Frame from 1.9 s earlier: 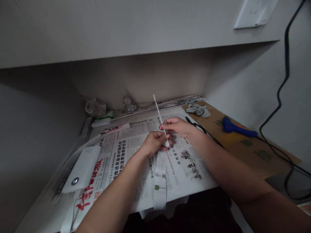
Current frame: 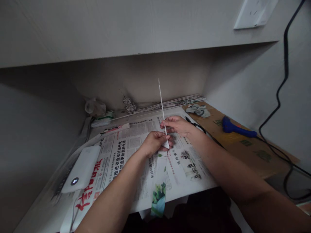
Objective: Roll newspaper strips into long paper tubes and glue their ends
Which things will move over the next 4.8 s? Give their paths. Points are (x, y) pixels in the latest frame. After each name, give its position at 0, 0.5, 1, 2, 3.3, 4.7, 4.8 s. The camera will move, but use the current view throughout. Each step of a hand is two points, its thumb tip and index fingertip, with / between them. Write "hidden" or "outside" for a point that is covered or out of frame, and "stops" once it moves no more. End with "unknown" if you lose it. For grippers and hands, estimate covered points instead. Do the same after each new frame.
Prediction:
white rolled newspaper tube: (163, 115) (165, 115) (165, 114) (164, 112) (173, 114) (163, 111) (163, 110)
left hand: (172, 136)/(172, 141) (173, 136)/(173, 140) (173, 136)/(172, 141) (172, 136)/(173, 140) (176, 146)/(176, 150) (172, 137)/(172, 141) (172, 137)/(172, 141)
right hand: (163, 122)/(162, 125) (163, 120)/(164, 124) (164, 120)/(162, 123) (164, 122)/(162, 125) (171, 110)/(170, 115) unknown

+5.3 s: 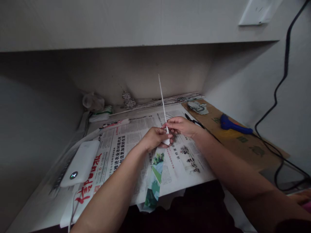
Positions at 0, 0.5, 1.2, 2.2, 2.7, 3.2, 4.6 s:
white rolled newspaper tube: (164, 109) (163, 102) (164, 101) (163, 104) (140, 100) (140, 101) (168, 101)
left hand: (175, 135)/(173, 138) (174, 135)/(173, 138) (174, 135)/(172, 140) (174, 132)/(174, 138) (163, 121)/(164, 123) (162, 121)/(163, 124) (176, 135)/(176, 139)
right hand: (167, 124)/(163, 127) (165, 123)/(163, 126) (166, 123)/(164, 126) (166, 121)/(163, 124) (161, 129)/(161, 130) (164, 128)/(164, 131) (167, 122)/(168, 124)

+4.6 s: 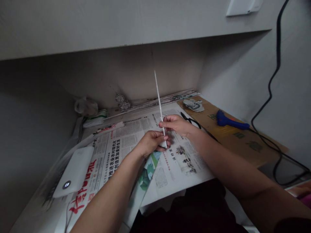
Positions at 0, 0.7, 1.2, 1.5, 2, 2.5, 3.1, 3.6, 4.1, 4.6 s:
white rolled newspaper tube: (159, 101) (159, 98) (159, 97) (159, 96) (159, 97) (159, 97) (160, 96) (127, 94) stops
left hand: (170, 136)/(170, 140) (170, 136)/(169, 141) (169, 136)/(169, 140) (169, 135)/(168, 139) (169, 137)/(169, 140) (169, 137)/(169, 139) (169, 137)/(169, 139) (156, 123)/(155, 125) (153, 122)/(151, 125) (156, 124)/(154, 127)
right hand: (160, 123)/(161, 125) (161, 123)/(161, 126) (160, 124)/(159, 127) (161, 124)/(159, 126) (160, 123)/(161, 126) (160, 122)/(159, 125) (161, 121)/(159, 125) (158, 130)/(156, 130) (155, 135)/(158, 137) (158, 135)/(161, 139)

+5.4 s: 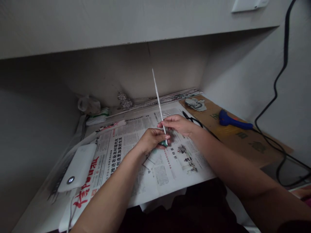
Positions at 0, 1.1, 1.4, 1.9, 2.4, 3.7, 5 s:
white rolled newspaper tube: (157, 95) (163, 94) (165, 95) (167, 95) (171, 95) (200, 96) (176, 114)
left hand: (171, 136)/(170, 137) (171, 138)/(171, 138) (171, 139)/(171, 140) (170, 140)/(171, 138) (169, 139)/(171, 138) (147, 135)/(147, 130) (127, 128)/(128, 121)
right hand: (162, 123)/(159, 126) (162, 124)/(162, 127) (162, 123)/(162, 126) (164, 120)/(164, 122) (164, 119)/(163, 122) (160, 118)/(161, 122) (157, 117)/(154, 120)

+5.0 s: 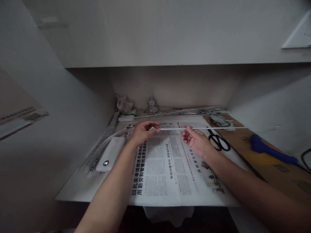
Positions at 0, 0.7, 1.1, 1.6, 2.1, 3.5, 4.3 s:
white rolled newspaper tube: (209, 128) (197, 121) (207, 135) (201, 145) (199, 157) (191, 182) (197, 198)
left hand: (160, 130)/(160, 125) (153, 124)/(151, 121) (149, 122)/(146, 120) (135, 114)/(145, 115) (143, 117)/(144, 119) (147, 118)/(148, 122) (138, 118)/(140, 123)
right hand: (187, 126)/(183, 129) (172, 137)/(169, 135) (177, 131)/(174, 127) (174, 133)/(170, 130) (168, 142)/(166, 143) (174, 159)/(173, 167) (190, 180)/(188, 196)

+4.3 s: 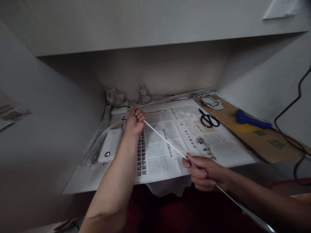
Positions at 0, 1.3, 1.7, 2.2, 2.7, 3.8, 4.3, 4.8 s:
white rolled newspaper tube: (194, 165) (190, 161) (191, 159) (193, 146) (192, 153) (189, 158) stops
left hand: (131, 107)/(134, 111) (128, 107)/(130, 111) (127, 108)/(130, 112) (124, 112)/(128, 114) (126, 111)/(130, 114) (126, 108)/(129, 111) stops
right hand: (188, 153)/(187, 166) (179, 146)/(183, 158) (179, 139)/(173, 153) (183, 145)/(182, 148) (177, 145)/(173, 151) (175, 146)/(178, 157) (175, 144)/(178, 155) (170, 145)/(170, 151)

